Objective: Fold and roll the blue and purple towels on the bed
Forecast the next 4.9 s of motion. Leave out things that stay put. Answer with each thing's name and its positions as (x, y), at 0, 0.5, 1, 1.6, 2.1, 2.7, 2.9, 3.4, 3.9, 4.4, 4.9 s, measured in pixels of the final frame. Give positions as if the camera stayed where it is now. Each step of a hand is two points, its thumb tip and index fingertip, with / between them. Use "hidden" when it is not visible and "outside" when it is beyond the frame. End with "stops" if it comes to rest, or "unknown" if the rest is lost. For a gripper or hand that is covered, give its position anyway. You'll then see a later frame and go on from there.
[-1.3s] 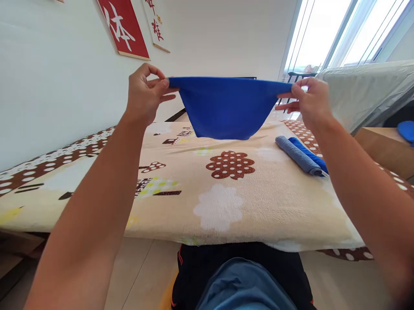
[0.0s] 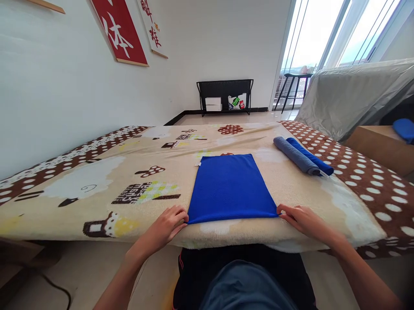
left hand: (187, 224)/(186, 227) (226, 194)/(231, 183) (230, 206)/(228, 192) (204, 227)/(203, 209) (226, 185)/(230, 174) (224, 164)/(221, 158) (215, 161)/(209, 157) (225, 162)/(224, 156) (213, 159)/(206, 156) (223, 162)/(218, 157) (229, 165)/(230, 160)
right hand: (282, 215)/(279, 217) (232, 194)/(227, 185) (234, 204)/(234, 191) (264, 217)/(264, 203) (228, 182)/(228, 173) (228, 165)/(228, 159) (241, 160)/(247, 156) (225, 164)/(226, 158) (244, 158)/(249, 154) (232, 161)/(235, 156) (231, 164)/(228, 159)

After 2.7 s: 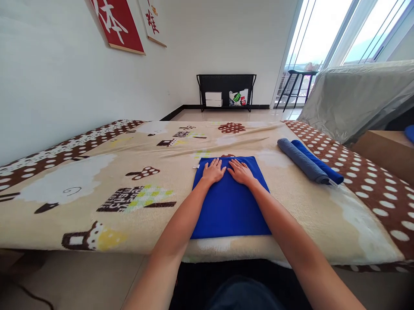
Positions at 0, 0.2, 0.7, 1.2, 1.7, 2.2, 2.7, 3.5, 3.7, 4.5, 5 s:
left hand: (225, 167)/(222, 161) (215, 164)/(209, 159) (226, 165)/(225, 158) (213, 162)/(206, 157) (224, 165)/(218, 159) (231, 169)/(231, 163) (221, 173)/(217, 166) (200, 244)/(208, 225) (186, 245)/(196, 229) (173, 252)/(183, 248) (180, 244)/(182, 244)
right hand: (230, 169)/(230, 162) (244, 163)/(249, 159) (226, 167)/(227, 160) (246, 161)/(252, 157) (234, 164)/(236, 158) (232, 168)/(229, 162) (241, 174)/(241, 167) (279, 245)/(267, 230) (286, 242)/(275, 230) (295, 244)/(285, 239) (290, 236)/(290, 239)

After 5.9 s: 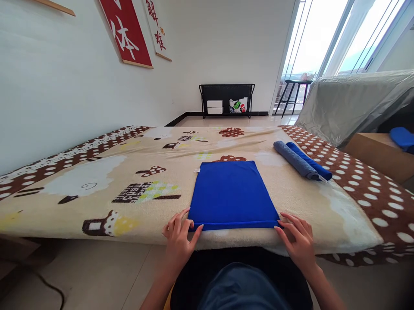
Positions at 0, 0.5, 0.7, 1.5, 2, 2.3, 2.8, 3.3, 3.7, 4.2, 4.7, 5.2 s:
left hand: (199, 226)/(193, 231) (200, 232)/(210, 227) (204, 234)/(213, 227) (201, 236)/(209, 226) (189, 234)/(198, 226) (190, 234)/(197, 226) (189, 232)/(192, 229) (188, 223)/(190, 219) (186, 227)/(192, 223) (185, 231)/(191, 224) (185, 231)/(191, 224) (184, 228)/(192, 220)
right hand: (278, 228)/(278, 224) (273, 229)/(265, 225) (269, 230)/(263, 224) (266, 233)/(260, 223) (277, 230)/(271, 222) (279, 229)/(274, 220) (283, 230)/(279, 226) (278, 222)/(278, 218) (280, 223)/(277, 218) (278, 223)/(278, 214) (280, 226)/(272, 220) (278, 223)/(275, 217)

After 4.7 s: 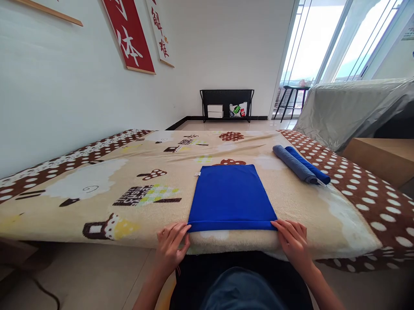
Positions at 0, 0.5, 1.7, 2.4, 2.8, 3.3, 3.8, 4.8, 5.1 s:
left hand: (186, 234)/(192, 227) (185, 231)/(193, 223) (220, 221)/(222, 217) (217, 217)/(220, 211) (221, 221)/(221, 218) (195, 214)/(199, 209) (207, 220)/(210, 207) (197, 215)/(197, 213) (211, 217)/(222, 208)
right hand: (280, 230)/(272, 223) (278, 226)/(275, 220) (247, 217)/(243, 216) (242, 217)/(237, 211) (240, 218)/(240, 219) (259, 210)/(253, 206) (253, 216)/(249, 204) (265, 210)/(263, 207) (251, 215)/(241, 208)

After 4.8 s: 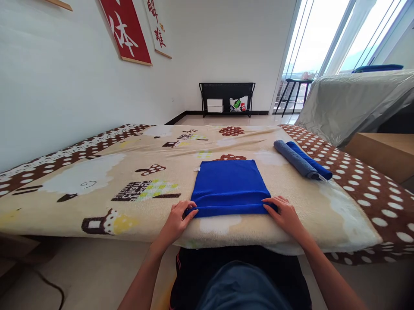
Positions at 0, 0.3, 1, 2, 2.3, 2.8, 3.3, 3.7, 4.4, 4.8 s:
left hand: (196, 210)/(197, 209) (211, 213)/(221, 203) (208, 208)/(213, 196) (190, 219)/(200, 208) (192, 209)/(199, 200) (190, 207)/(193, 202) (188, 213)/(192, 208) (228, 215)/(230, 202) (223, 205)/(222, 196) (207, 206)/(210, 202)
right hand: (266, 205)/(263, 202) (251, 210)/(240, 203) (256, 204)/(254, 194) (272, 214)/(264, 205) (270, 206)/(264, 199) (270, 203)/(266, 198) (272, 206)/(268, 202) (239, 213)/(236, 201) (240, 205)/(240, 194) (259, 203)/(256, 196)

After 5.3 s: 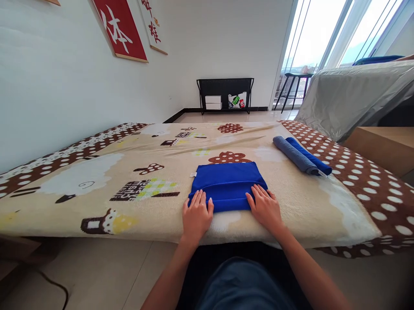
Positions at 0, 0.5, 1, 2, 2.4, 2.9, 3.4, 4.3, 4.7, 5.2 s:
left hand: (211, 200)/(208, 193) (223, 199)/(225, 191) (228, 198)/(231, 191) (210, 189)/(206, 181) (201, 209)/(209, 202) (192, 211)/(202, 204) (194, 210)/(202, 207) (230, 217)/(232, 210) (230, 211)/(227, 212) (225, 211)/(220, 212)
right hand: (248, 195)/(250, 187) (234, 197)/(231, 190) (235, 196)/(231, 190) (249, 185)/(251, 178) (263, 205)/(256, 197) (268, 205)/(260, 199) (267, 204)/(262, 203) (236, 214)/(236, 211) (235, 209)/(239, 210) (236, 209)/(241, 211)

